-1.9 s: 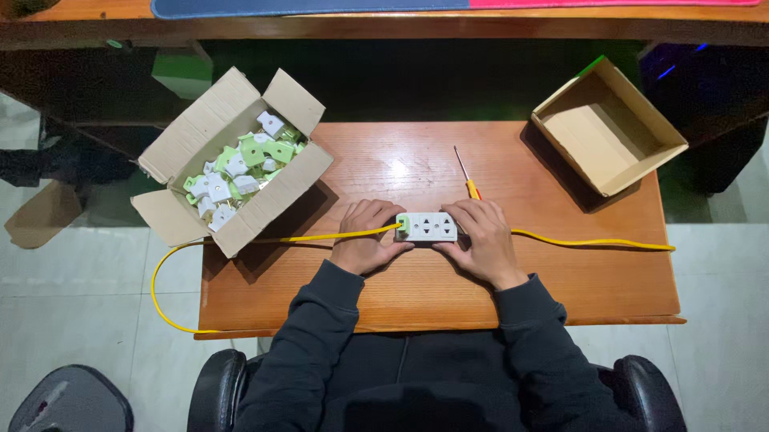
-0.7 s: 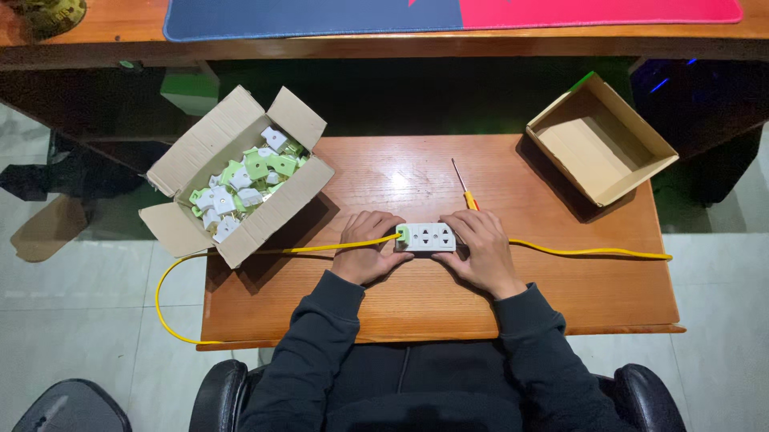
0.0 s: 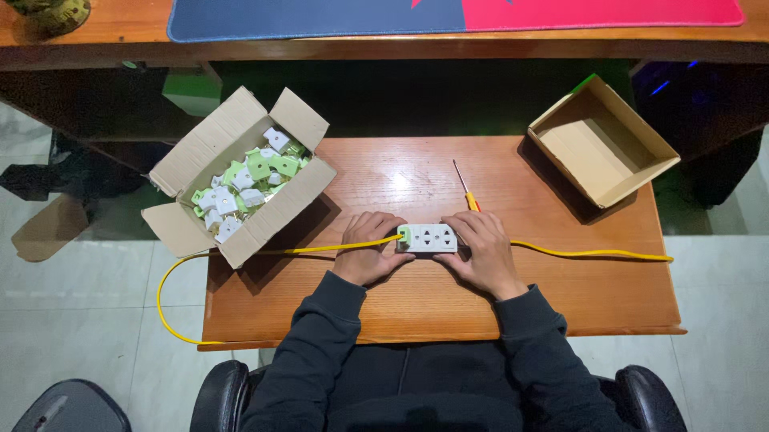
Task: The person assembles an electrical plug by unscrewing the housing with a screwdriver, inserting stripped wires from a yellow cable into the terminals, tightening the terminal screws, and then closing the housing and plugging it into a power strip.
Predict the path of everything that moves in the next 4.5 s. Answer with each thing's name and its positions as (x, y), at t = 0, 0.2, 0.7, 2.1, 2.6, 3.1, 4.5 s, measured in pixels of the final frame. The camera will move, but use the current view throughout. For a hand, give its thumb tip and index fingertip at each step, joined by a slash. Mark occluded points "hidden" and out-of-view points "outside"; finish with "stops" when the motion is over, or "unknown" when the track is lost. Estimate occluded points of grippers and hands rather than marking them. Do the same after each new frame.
green plug with yellow cable: (404, 236) (404, 236) (401, 237) (436, 233) (431, 238) stops
right hand: (436, 255)/(441, 219) (435, 257)/(441, 219) (395, 249)/(396, 220) (430, 238)/(432, 221) (419, 247)/(428, 230) (422, 246)/(426, 228) (433, 257)/(438, 219)

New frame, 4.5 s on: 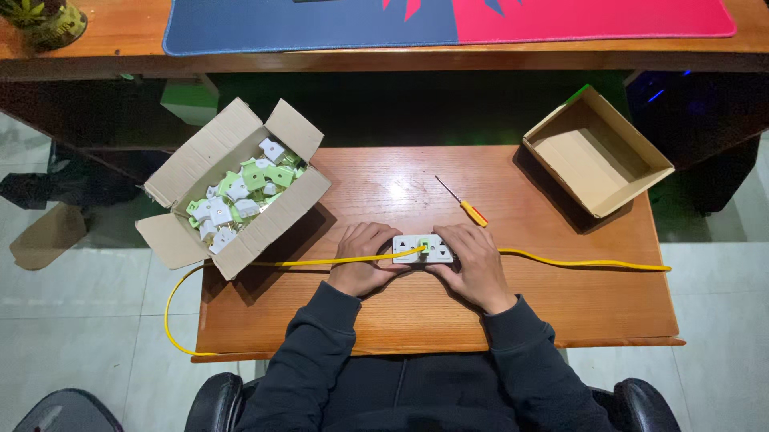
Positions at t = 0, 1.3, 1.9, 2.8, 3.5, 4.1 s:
white power strip: (423, 250) (423, 248) (424, 256) (423, 276) (421, 270) (420, 265)
left hand: (408, 267)/(401, 236) (408, 267)/(402, 234) (410, 277)/(402, 242) (407, 297)/(400, 262) (405, 291)/(400, 257) (405, 287)/(399, 253)
right hand: (429, 267)/(434, 228) (431, 267)/(435, 228) (431, 274)/(436, 235) (429, 295)/(436, 252) (428, 287)/(434, 245) (428, 285)/(432, 244)

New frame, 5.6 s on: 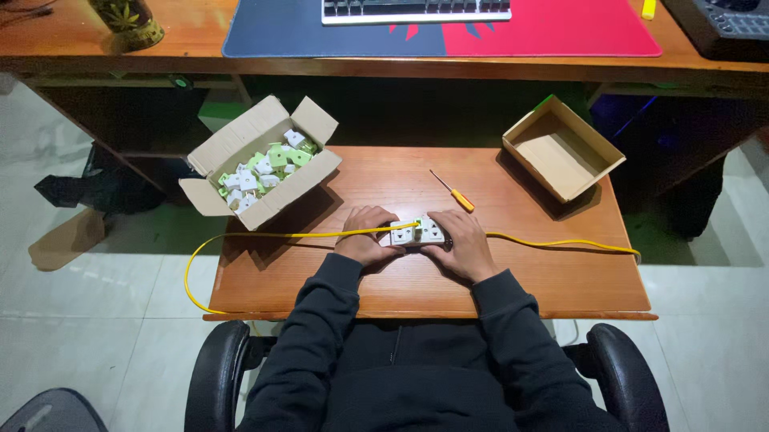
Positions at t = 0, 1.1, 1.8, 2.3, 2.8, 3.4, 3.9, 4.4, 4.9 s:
white power strip: (418, 232) (418, 233) (418, 233) (411, 235) (412, 235) (414, 235) (419, 235) (415, 237) (498, 239)
green plug with yellow cable: (417, 226) (417, 226) (417, 226) (417, 225) (421, 223) (423, 224) (429, 218) (392, 221) (382, 227)
left hand: (402, 252)/(399, 223) (402, 252)/(398, 224) (399, 253)/(398, 223) (400, 251)/(398, 224) (404, 250)/(400, 222) (407, 252)/(401, 225) (410, 254)/(404, 228) (392, 224)/(393, 204) (378, 232)/(380, 215)
right hand: (424, 250)/(427, 212) (424, 251)/(427, 214) (424, 251)/(426, 214) (408, 235)/(410, 215) (411, 230)/(411, 215) (414, 230)/(415, 217) (417, 226)/(419, 214) (396, 252)/(405, 210) (491, 254)/(506, 212)

